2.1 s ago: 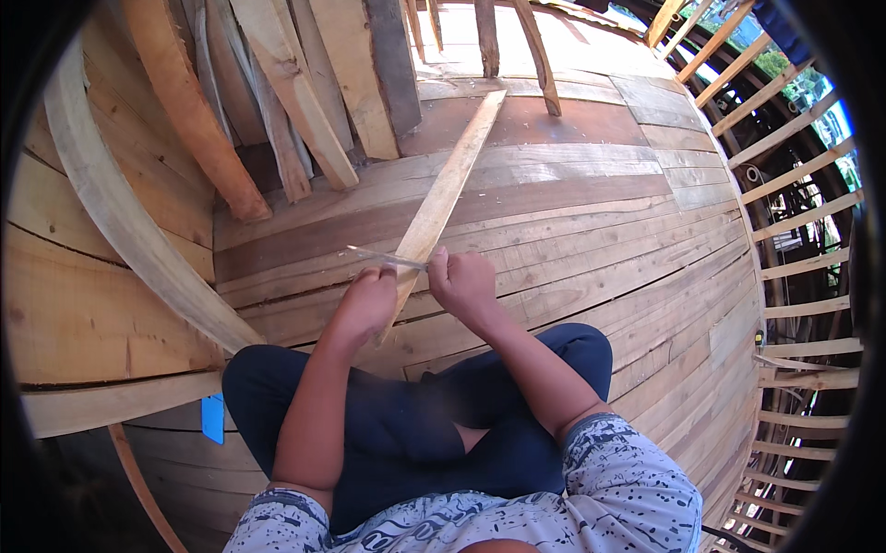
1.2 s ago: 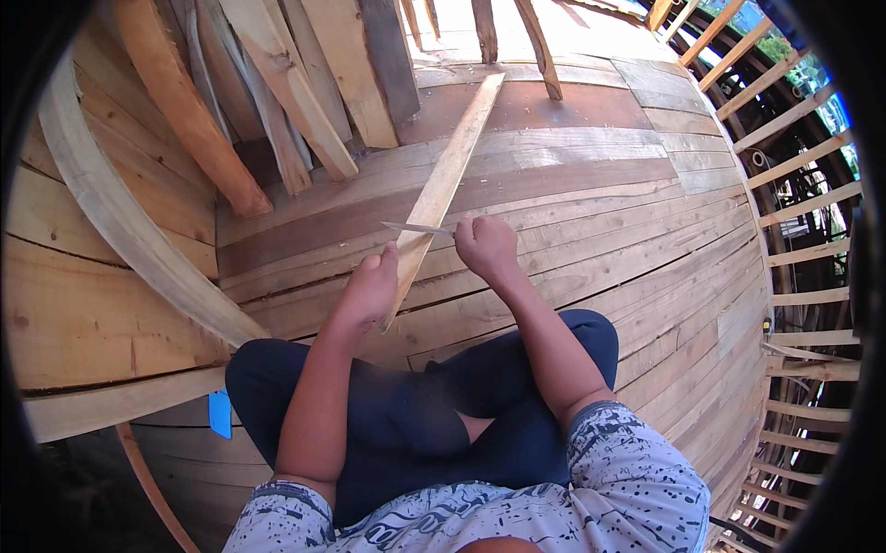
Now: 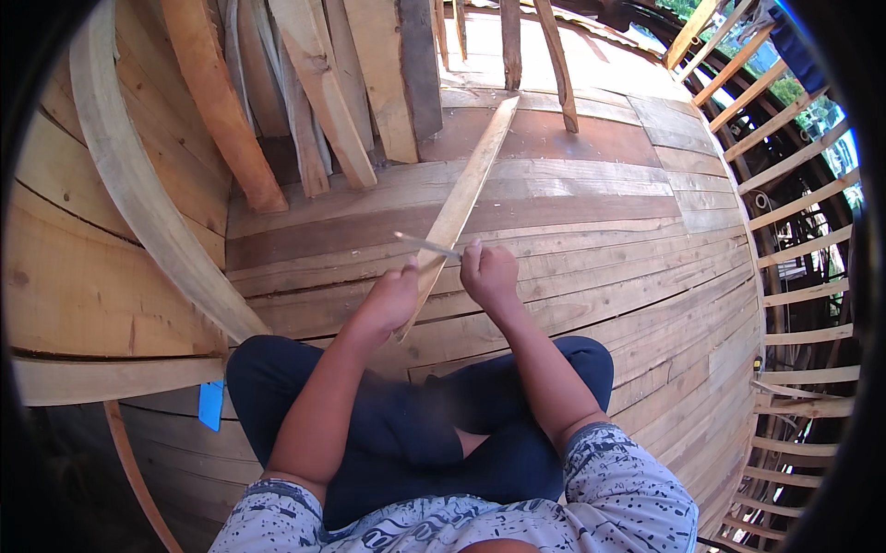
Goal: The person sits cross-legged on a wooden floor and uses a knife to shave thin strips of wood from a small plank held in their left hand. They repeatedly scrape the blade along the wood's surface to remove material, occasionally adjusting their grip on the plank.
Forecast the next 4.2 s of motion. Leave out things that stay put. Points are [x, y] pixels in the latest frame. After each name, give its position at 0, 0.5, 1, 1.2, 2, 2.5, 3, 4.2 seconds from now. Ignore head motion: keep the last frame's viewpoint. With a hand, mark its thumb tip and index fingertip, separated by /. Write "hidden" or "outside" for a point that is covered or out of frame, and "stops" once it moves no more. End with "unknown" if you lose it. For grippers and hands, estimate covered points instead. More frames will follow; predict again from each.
steel knife: [447, 252] [446, 246] [446, 268] [455, 262] [440, 252] [468, 230] [453, 236] [488, 207]
right hand: [466, 244]/[467, 269] [468, 239]/[468, 266] [466, 243]/[468, 266] [474, 240]/[474, 263] [469, 239]/[467, 267] [485, 226]/[484, 251] [471, 234]/[469, 261] [497, 220]/[493, 243]

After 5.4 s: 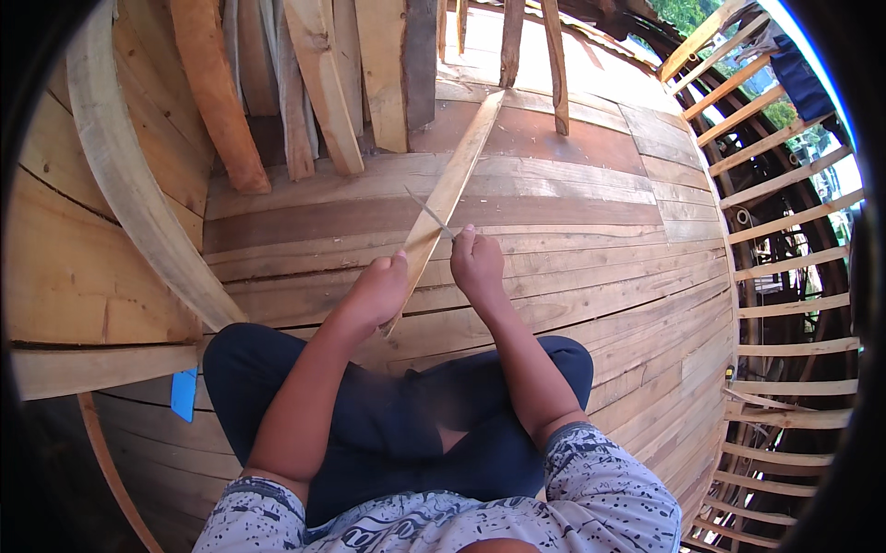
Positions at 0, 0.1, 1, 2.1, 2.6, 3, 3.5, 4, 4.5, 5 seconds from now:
small wooden plank: [442, 202] [442, 205] [439, 205] [445, 232] [460, 237] [440, 182] [447, 196] [465, 202] [440, 213] [445, 221]
steel knife: [443, 225] [427, 257] [440, 238] [487, 206] [497, 207] [476, 192] [469, 183] [480, 188] [491, 193] [463, 193]
left hand: [401, 253]/[405, 284] [400, 253]/[405, 286] [395, 258]/[409, 291] [355, 243]/[400, 263] [442, 358]/[432, 259] [348, 222]/[333, 215] [380, 272]/[354, 272] [468, 335]/[473, 273] [398, 204]/[428, 166] [441, 241]/[448, 209]
right hand: [463, 228]/[456, 256] [459, 234]/[455, 261] [454, 234]/[454, 263] [464, 213]/[474, 244] [472, 208]/[479, 247] [465, 203]/[451, 212] [468, 195]/[446, 213] [493, 186]/[482, 211] [470, 200]/[473, 228] [471, 197]/[467, 232]

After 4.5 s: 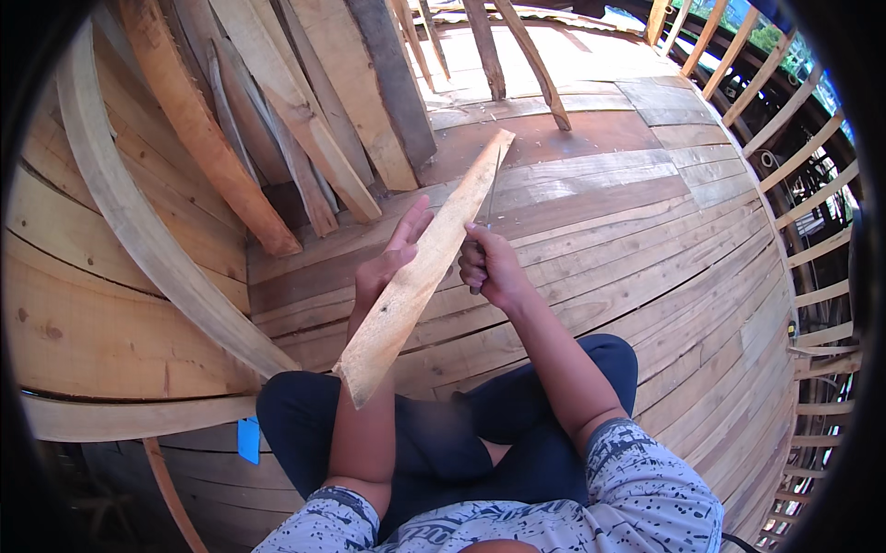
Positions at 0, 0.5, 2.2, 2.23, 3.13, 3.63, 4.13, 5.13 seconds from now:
steel knife: [490, 210] [464, 217] [474, 214] [473, 214] [483, 208] [470, 222] stops
left hand: [391, 246]/[420, 202] [442, 269]/[450, 237] [430, 248]/[442, 241] [430, 248]/[442, 240] [427, 248]/[441, 242] [422, 244]/[437, 245] [428, 251]/[442, 243] [430, 253]/[442, 240]
right hand: [472, 222]/[481, 248] [472, 220]/[477, 252] [483, 216]/[490, 254] [483, 217]/[490, 255] [486, 213]/[495, 252] [479, 222]/[493, 263] [483, 217]/[495, 256] [479, 220]/[504, 261]

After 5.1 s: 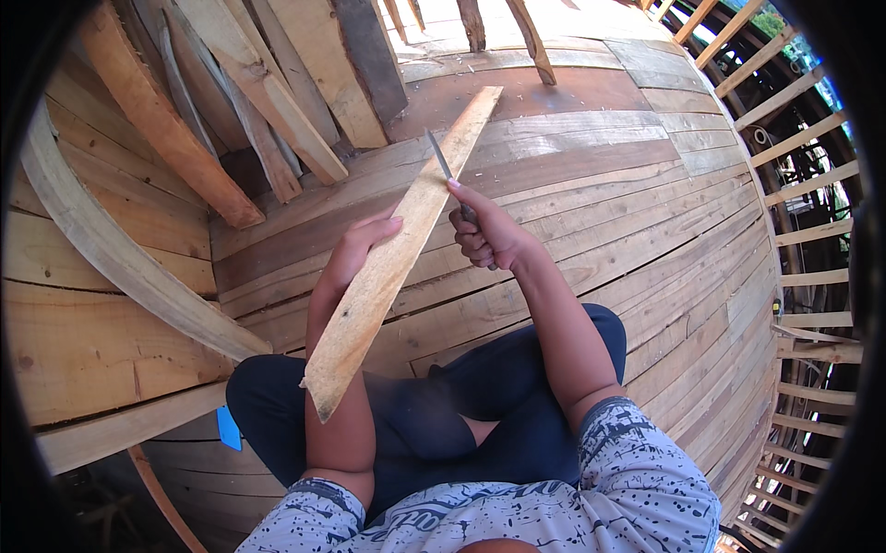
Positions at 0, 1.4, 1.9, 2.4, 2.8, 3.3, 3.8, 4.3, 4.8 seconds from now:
small wooden plank: [417, 216] [423, 224] [419, 248] [425, 250] [424, 250] [420, 250] [427, 247] [418, 235] [414, 235]
steel knife: [450, 178] [454, 197] [457, 204] [462, 207] [457, 208] [453, 207] [458, 207] [460, 177] [457, 180]
right hand: [456, 179]/[483, 225] [430, 203]/[449, 231] [430, 221]/[459, 238] [434, 225]/[462, 241] [434, 225]/[457, 243] [433, 225]/[458, 242] [433, 221]/[455, 240] [469, 182]/[475, 215] [467, 183]/[475, 218]

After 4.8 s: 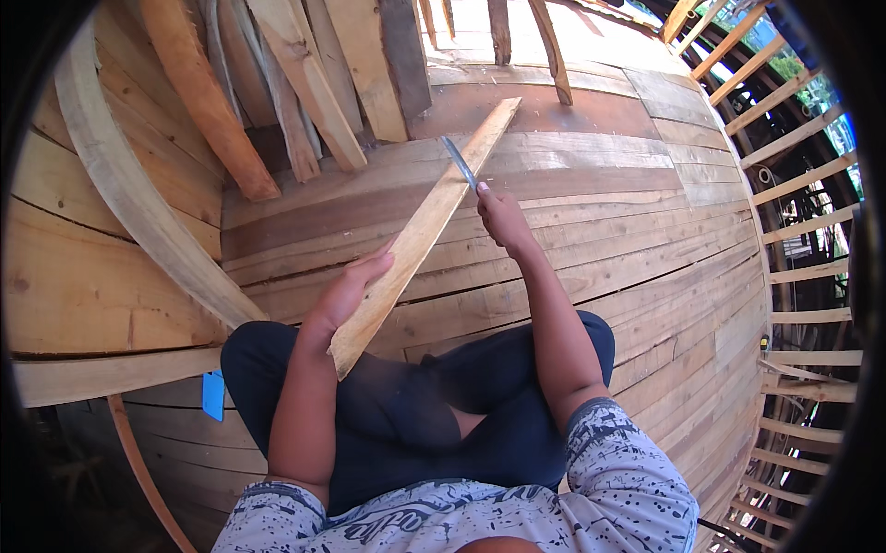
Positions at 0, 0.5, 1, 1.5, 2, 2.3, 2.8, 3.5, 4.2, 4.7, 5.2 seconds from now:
small wooden plank: [428, 223] [428, 221] [431, 219] [433, 218] [433, 215] [433, 216] [433, 215] [422, 211] [435, 208] [437, 214] [432, 204]
steel knife: [471, 180] [457, 193] [463, 200] [458, 190] [462, 192] [462, 194] [458, 189] [446, 209] [445, 218] [480, 191] [450, 215]
right hand: [480, 184]/[483, 218] [468, 193]/[482, 227] [458, 200]/[482, 235] [460, 197]/[489, 228] [468, 196]/[483, 227] [460, 198]/[484, 229] [465, 193]/[488, 227] [459, 217]/[463, 228] [467, 207]/[469, 235] [490, 199]/[486, 222] [469, 204]/[473, 228]

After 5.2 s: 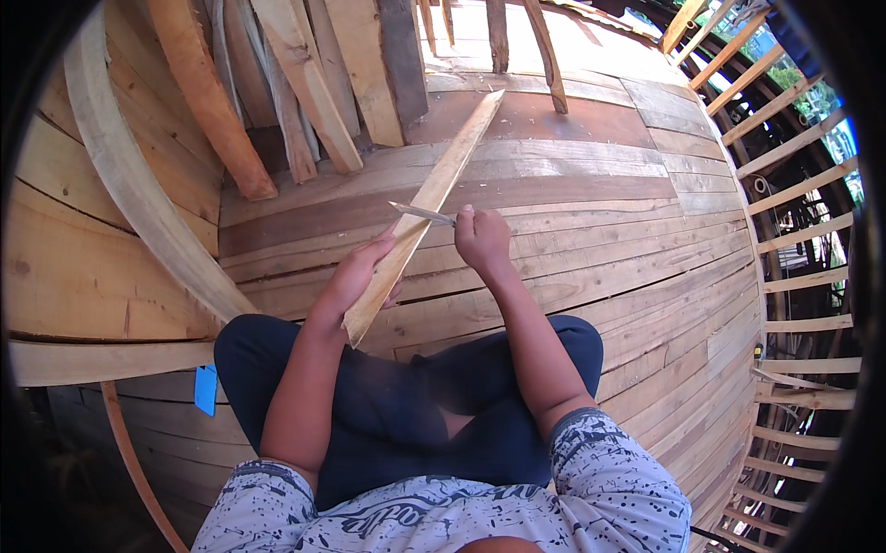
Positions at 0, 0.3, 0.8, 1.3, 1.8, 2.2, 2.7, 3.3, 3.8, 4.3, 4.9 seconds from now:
small wooden plank: [425, 206] [423, 216] [428, 217] [421, 217] [423, 206] [419, 227] [428, 225] [455, 241] [434, 236] [420, 237] [419, 217]
steel knife: [443, 218] [486, 197] [492, 196] [483, 203] [426, 240] [509, 196] [474, 177] [510, 201] [496, 196] [445, 215] [417, 242]
left hand: [390, 237]/[406, 229] [376, 259]/[389, 236] [389, 251]/[398, 231] [377, 254]/[389, 236] [387, 242]/[401, 228] [374, 269]/[381, 242] [393, 264]/[401, 238] [399, 274]/[433, 264] [339, 293]/[410, 254] [362, 274]/[417, 267] [362, 243]/[401, 249]
right hand: [462, 208]/[466, 232] [498, 201]/[495, 227] [492, 203]/[491, 228] [493, 211]/[490, 234] [446, 222]/[451, 249] [515, 193]/[508, 212] [475, 189]/[445, 208] [488, 197]/[487, 222] [469, 209]/[465, 206] [453, 222]/[444, 233] [425, 247]/[442, 255]

